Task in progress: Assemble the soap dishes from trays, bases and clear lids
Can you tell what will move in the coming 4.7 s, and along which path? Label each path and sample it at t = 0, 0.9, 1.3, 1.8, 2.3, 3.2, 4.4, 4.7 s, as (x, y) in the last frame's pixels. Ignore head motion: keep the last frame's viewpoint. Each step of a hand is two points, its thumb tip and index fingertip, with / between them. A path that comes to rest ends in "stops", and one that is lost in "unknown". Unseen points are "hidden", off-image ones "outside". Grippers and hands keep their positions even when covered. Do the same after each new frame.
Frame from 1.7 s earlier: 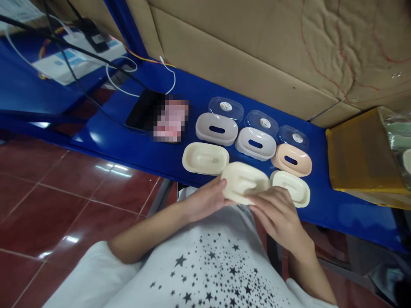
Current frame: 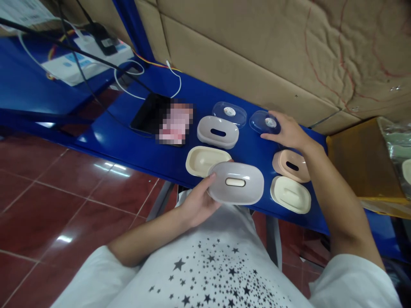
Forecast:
cream soap dish base: (206, 161) (206, 161) (206, 161) (206, 161) (208, 162) (194, 160) hidden hidden
pale lilac slotted tray: (236, 182) (234, 185) (233, 185) (269, 136) (262, 136) stops
grey slotted tray: (218, 132) (218, 132) (218, 132) (218, 132) (218, 132) (217, 131) (201, 157) (194, 160)
clear lid with sticker: (265, 122) (235, 181) (235, 183) (272, 132) (264, 131) stops
clear lid with sticker: (229, 113) (229, 113) (229, 113) (229, 113) (229, 113) (229, 113) (222, 105) (192, 154)
left hand: (216, 171)/(230, 164) (209, 166)/(233, 162) (210, 166)/(232, 163) (223, 180)/(236, 173) (193, 174)/(196, 163) (184, 161)/(185, 148) (173, 148)/(189, 146) (177, 150)/(190, 149)
right hand: (260, 133)/(269, 111) (241, 206)/(236, 168) (236, 203)/(236, 167) (267, 149)/(277, 121) (253, 149)/(262, 119) (223, 146)/(215, 136) (220, 122)/(217, 94) (198, 175)/(180, 147)

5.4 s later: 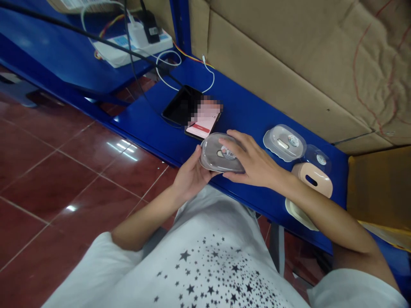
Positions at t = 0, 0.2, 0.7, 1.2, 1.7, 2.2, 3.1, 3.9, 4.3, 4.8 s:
cream soap dish base: (299, 215) (299, 215) (299, 215) (299, 215) (313, 210) (278, 195) hidden hidden hidden hidden
grey slotted tray: (222, 155) (223, 155) (230, 140) (247, 122) stops
peach slotted tray: (312, 181) (312, 181) (312, 181) (312, 181) (312, 181) (323, 180) (279, 191) (290, 193) (286, 191) (292, 193)
clear lid with sticker: (223, 151) (224, 151) (231, 135) (249, 117) stops
clear lid with sticker: (317, 158) (317, 158) (317, 158) (317, 158) (317, 158) (317, 158) (317, 158) (275, 196) (277, 187) (284, 187)
left hand: (203, 142)/(217, 145) (203, 141)/(218, 145) (208, 143)/(221, 140) (215, 155)/(224, 153) (263, 196)/(269, 188) (259, 177)/(269, 178) (253, 165)/(267, 175) (256, 163)/(275, 175) (253, 163)/(272, 177) (251, 162)/(275, 173)
right hand: (225, 172)/(217, 141) (226, 173)/(219, 140) (231, 156)/(229, 123) (248, 139)/(258, 103) (292, 219)/(292, 213) (301, 189)/(307, 174) (299, 183)/(300, 166) (263, 215)/(265, 181) (261, 206)/(266, 174) (266, 207)/(272, 174)

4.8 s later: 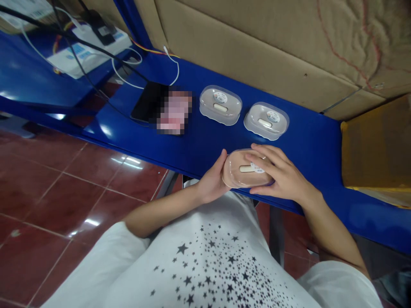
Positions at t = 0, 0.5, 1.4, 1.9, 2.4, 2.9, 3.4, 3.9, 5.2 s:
pale lilac slotted tray: (266, 123) (266, 123) (266, 123) (266, 123) (261, 134) (240, 160) (243, 163) (239, 164) (258, 139)
peach slotted tray: (247, 169) (247, 171) (313, 139) stops
clear lid with sticker: (268, 117) (268, 117) (268, 117) (268, 117) (264, 126) (258, 118) (267, 118) stops
clear lid with sticker: (250, 166) (251, 168) (326, 136) (321, 131) stops
left hand: (227, 148)/(254, 155) (229, 150)/(252, 157) (230, 155)/(248, 156) (235, 163)/(247, 166) (228, 151)/(247, 153) (218, 145)/(243, 146) (218, 147)/(244, 149) (214, 146)/(244, 153) (239, 186)/(238, 156)
right hand: (249, 190)/(244, 155) (247, 195)/(244, 157) (297, 162)/(326, 125) (292, 148)/(319, 110) (260, 145)/(259, 115) (253, 137)/(254, 109) (247, 150)/(240, 136) (237, 180)/(234, 167) (257, 150)/(251, 140)

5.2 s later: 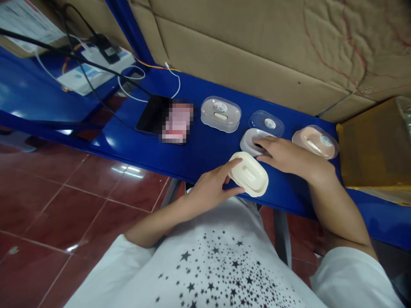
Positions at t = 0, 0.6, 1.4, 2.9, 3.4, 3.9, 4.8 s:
grey slotted tray: (220, 116) (220, 116) (211, 139) (218, 135) stops
peach slotted tray: (315, 144) (315, 144) (315, 144) (315, 144) (314, 136) (302, 150) (263, 194)
clear lid with sticker: (221, 110) (217, 109) (228, 111) (231, 112) stops
clear lid with sticker: (319, 140) (319, 140) (319, 140) hidden (323, 131) (301, 169) (301, 136)
left hand: (243, 191)/(241, 161) (231, 163)/(229, 145) (193, 131)/(211, 129) (196, 164)/(181, 149) (199, 164)/(191, 149) unknown
right hand: (258, 155)/(251, 145) (221, 131)/(214, 92) (231, 129)/(228, 104) (279, 141)/(276, 117) (305, 149)/(318, 115) (291, 202)/(292, 136) (275, 231)/(259, 192)

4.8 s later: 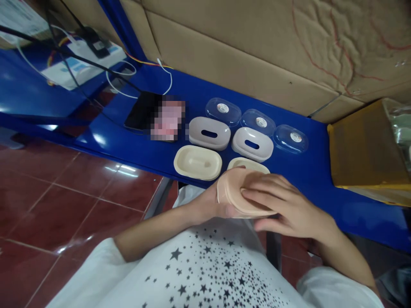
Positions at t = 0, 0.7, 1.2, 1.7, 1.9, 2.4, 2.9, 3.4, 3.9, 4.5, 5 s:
cream soap dish base: (198, 163) (198, 163) (198, 163) (198, 163) (198, 163) (199, 164) (189, 167) (187, 168) (186, 166) hidden hidden
cream soap dish base: hidden (254, 208) (253, 206) (289, 195) (288, 196) (284, 189) (271, 186) stops
grey slotted tray: (209, 133) (209, 133) (209, 133) (209, 133) (209, 133) (209, 133) (209, 133) (207, 131) (197, 150) (204, 148) (204, 148)
peach slotted tray: (247, 192) (292, 161) stops
clear lid with sticker: (223, 110) (223, 110) (223, 110) (223, 110) (223, 110) (223, 110) (223, 110) (223, 110) (223, 110) (220, 109) (200, 136)
left hand: (245, 215)/(265, 177) (250, 224)/(257, 182) (246, 211)/(252, 176) (222, 187)/(230, 179) (192, 168)/(192, 155) (195, 179)/(193, 158) (198, 189)/(176, 162) (183, 168)/(185, 153) (166, 140)/(193, 142) (179, 136)/(194, 134) (177, 137)/(194, 136)
right hand: (261, 230)/(246, 190) (293, 179)/(289, 165) (260, 223)/(256, 198) (291, 210)/(285, 199) (289, 208)/(286, 196) (280, 198)/(274, 189) (207, 176)/(193, 147) (201, 148)/(199, 142) (200, 163)/(192, 153) (216, 124)/(211, 100) (200, 155)/(189, 119)

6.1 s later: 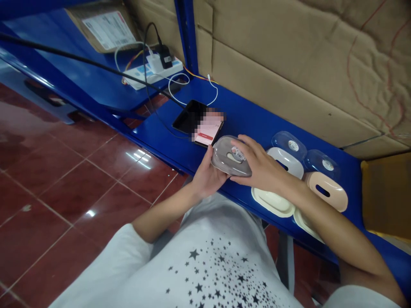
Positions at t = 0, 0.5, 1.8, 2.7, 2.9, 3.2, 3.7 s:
cream soap dish base: (273, 201) (273, 201) (254, 176) hidden hidden hidden hidden
pale lilac slotted tray: (286, 163) (286, 163) (289, 159) (261, 175) (260, 177) (261, 179) (262, 180)
grey slotted tray: (232, 158) (254, 128) stops
clear lid with sticker: (289, 145) (289, 145) (289, 145) (289, 145) (289, 149) (283, 163) (290, 167)
clear lid with sticker: (232, 154) (256, 122) stops
left hand: (212, 145)/(233, 147) (229, 157)/(238, 151) (241, 166)/(249, 162) (239, 159)/(249, 161) (238, 161)/(248, 162) (240, 163)/(247, 164) (242, 165)/(252, 167)
right hand: (233, 176)/(229, 141) (254, 140)/(257, 110) (285, 173)/(279, 161) (289, 163)/(287, 148) (286, 162)/(289, 150) (276, 169)/(283, 149) (279, 185)/(286, 152)

